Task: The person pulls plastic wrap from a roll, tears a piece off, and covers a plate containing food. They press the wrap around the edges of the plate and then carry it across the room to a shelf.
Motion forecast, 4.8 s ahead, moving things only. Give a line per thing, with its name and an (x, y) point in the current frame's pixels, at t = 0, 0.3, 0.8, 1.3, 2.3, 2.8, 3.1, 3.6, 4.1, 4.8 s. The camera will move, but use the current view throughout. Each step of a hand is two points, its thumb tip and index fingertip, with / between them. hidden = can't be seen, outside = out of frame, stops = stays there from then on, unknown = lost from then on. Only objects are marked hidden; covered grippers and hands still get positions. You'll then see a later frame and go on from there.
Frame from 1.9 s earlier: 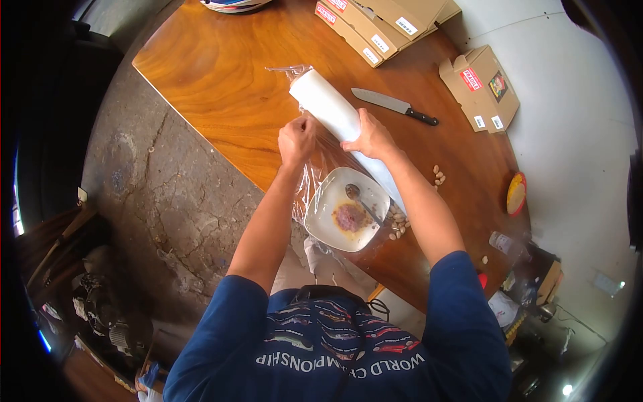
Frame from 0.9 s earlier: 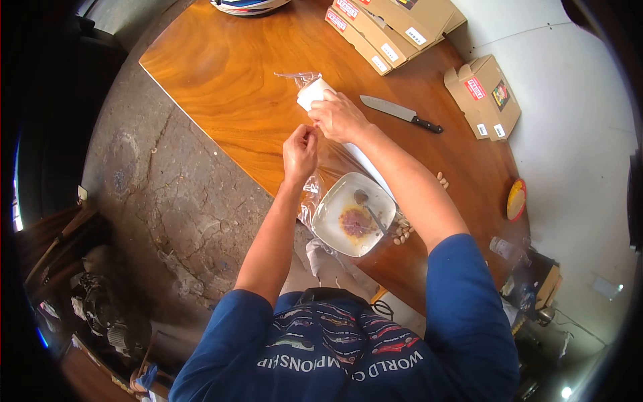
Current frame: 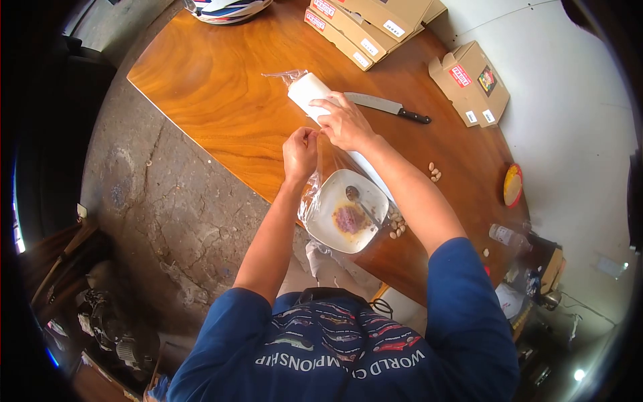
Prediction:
roll of plastic wrap: (352, 137) (358, 133) (359, 135) (361, 136) (366, 135) (365, 134) (366, 134) (371, 135) stops
sheet of clear plastic wrap: (321, 187) (331, 188) (323, 191) (326, 193) (335, 198) (327, 196) (328, 197) (342, 203) stops
left hand: (314, 132)/(314, 135) (317, 141)/(316, 144) (312, 146)/(309, 147) (327, 139)/(317, 130) (346, 154)/(340, 143) (304, 147)/(299, 153) (317, 151)/(307, 140) (360, 156)/(355, 158) (349, 152)/(343, 144) (342, 152)/(340, 149)
right hand: (325, 129)/(325, 127) (333, 120)/(333, 121) (339, 131)/(342, 134) (343, 137)/(340, 135) (353, 147)/(354, 149) (353, 151)/(358, 152) (357, 149)/(360, 152) (368, 153)/(364, 153) (372, 152)/(372, 152) (374, 154)/(375, 155)

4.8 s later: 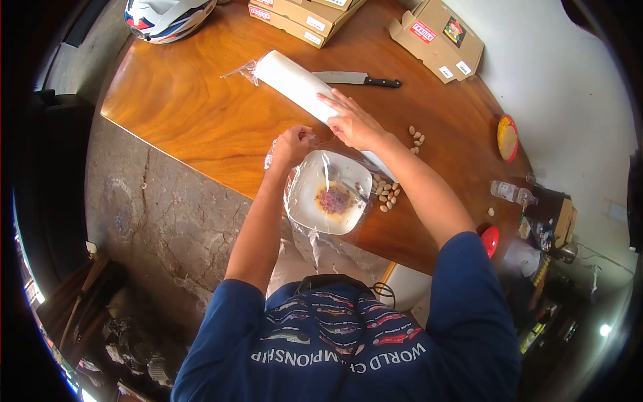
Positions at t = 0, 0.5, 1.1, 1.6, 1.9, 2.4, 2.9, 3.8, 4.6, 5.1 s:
roll of plastic wrap: (335, 106) (335, 106) (337, 107) (337, 109) (340, 111) (341, 114) (340, 111) (342, 115) stops
sheet of clear plastic wrap: (318, 182) (323, 183) (319, 182) (326, 187) (329, 186) (329, 190) (326, 186) (328, 187) (328, 192) (325, 194)
left hand: (308, 134)/(306, 131) (336, 141)/(333, 141) (290, 130)/(291, 125) (350, 146)/(343, 147) (351, 144)/(346, 145) (340, 141)/(335, 145) (311, 129)/(316, 126) (333, 137)/(327, 138) (292, 191)/(277, 185) (279, 190)/(276, 190)
right hand: (339, 129)/(340, 130) (344, 138)/(340, 132) (346, 138)/(343, 133) (354, 144)/(344, 121) (369, 157)/(378, 122) (357, 149)/(366, 113) (359, 148)/(368, 111) (375, 161)/(384, 128) (364, 225)/(371, 214) (343, 252)/(345, 250)

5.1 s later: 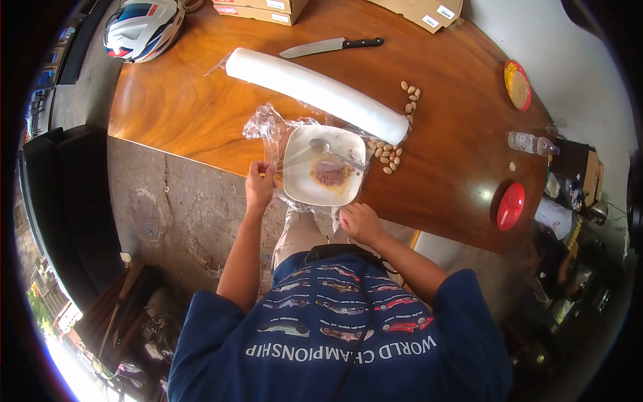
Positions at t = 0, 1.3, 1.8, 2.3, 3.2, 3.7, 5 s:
sheet of clear plastic wrap: (316, 163) (311, 159) (301, 156) (306, 158) (319, 157) stops
left hand: (271, 167)/(268, 167) (351, 127)/(348, 127) (343, 126)/(338, 125) (360, 125)/(350, 124) (291, 104)/(291, 107) (370, 129)/(356, 127) (367, 134)/(367, 136)
right hand: (343, 220)/(345, 218) (365, 132)/(373, 97) (367, 131)/(373, 96) (362, 126)/(371, 89) (368, 126)/(371, 89) (371, 124)/(371, 87) (374, 125)/(376, 88)

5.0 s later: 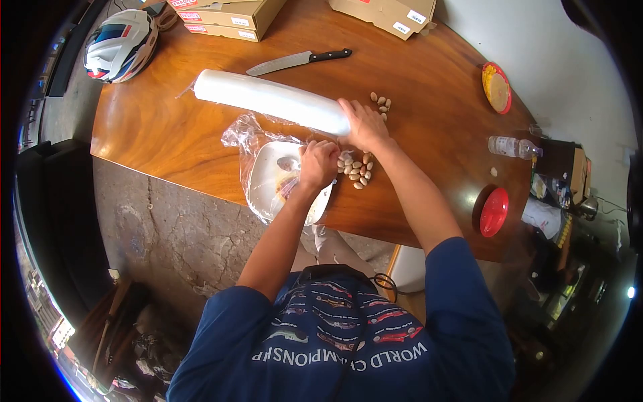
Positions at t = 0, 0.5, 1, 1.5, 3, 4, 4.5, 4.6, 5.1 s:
left hand: (334, 150)/(334, 152) (338, 148)/(332, 146) (345, 188)/(340, 189) (345, 165)/(347, 136) (277, 162)/(283, 147) (273, 143)/(273, 136) (265, 148)/(268, 144) (264, 148)/(267, 144) (258, 152)/(258, 145)
right hand: (341, 140)/(342, 101) (343, 138)/(342, 99) (345, 136)/(343, 97) (350, 124)/(353, 100) (332, 173)/(331, 168) (325, 154)/(327, 152) (311, 142)/(315, 126) (306, 130)/(311, 100) (316, 120)/(322, 84)

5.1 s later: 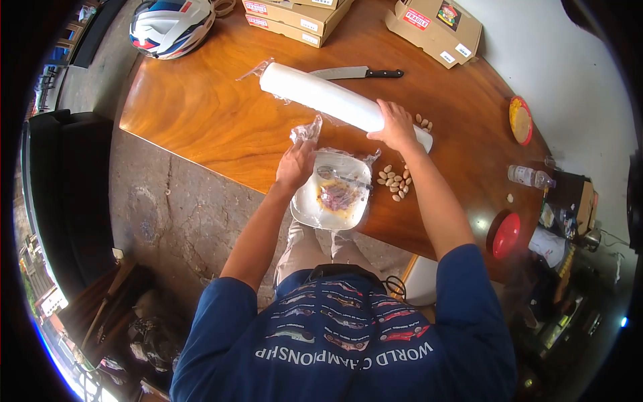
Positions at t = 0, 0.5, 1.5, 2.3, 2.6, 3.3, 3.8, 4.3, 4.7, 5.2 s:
roll of plastic wrap: (349, 104) (345, 117) (345, 117) (345, 117) (345, 117) (345, 117) (345, 117) hidden hidden hidden
white square plate with food and spoon: (331, 191) (330, 190) (327, 184) (340, 186) (373, 183) (414, 285) (395, 376) (390, 397) outside outside
sheet of clear plastic wrap: (331, 187) (331, 187) (328, 182) (341, 185) (375, 183) (419, 289) (396, 381) (392, 401) outside outside
left hand: (313, 154)/(313, 147) (312, 157)/(308, 149) (310, 144)/(307, 152) (318, 134)/(331, 142) (329, 136)/(335, 139) (439, 259)/(442, 241) (431, 373)/(422, 367) (419, 399)/(409, 399) outside outside
right hand: (372, 133)/(381, 101) (363, 168)/(366, 160) (364, 159)/(362, 157) (385, 156)/(377, 157) (430, 177)/(421, 170) (451, 311)/(448, 301) (403, 395)/(403, 389) outside outside outside

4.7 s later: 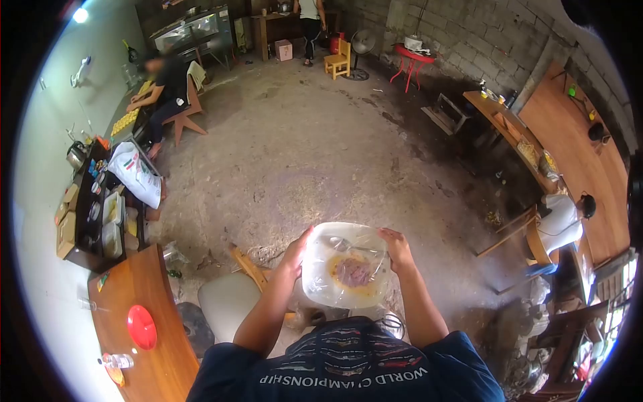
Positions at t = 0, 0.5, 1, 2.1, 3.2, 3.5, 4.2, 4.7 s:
white square plate with food and spoon: (346, 265) (376, 175) (392, 130) (360, 76) (375, 59) (374, 58) (349, 43) (348, 38)
sheet of clear plastic wrap: (346, 263) (375, 173) (391, 129) (360, 75) (375, 59) (374, 57) (349, 42) (348, 34)
left hand: (311, 226)/(327, 233) (346, 145)/(356, 154) (366, 110)/(374, 114) (342, 62)/(348, 70) (357, 53)/(357, 55) (358, 49)/(355, 49) (336, 36)/(336, 42) (336, 33)/(337, 38)
right hand: (380, 231)/(375, 230) (396, 150)/(391, 153) (406, 110)/(403, 115) (380, 68)/(379, 71) (390, 53)/(389, 55) (388, 51)/(386, 54) (366, 40)/(366, 43) (344, 38)/(343, 35)

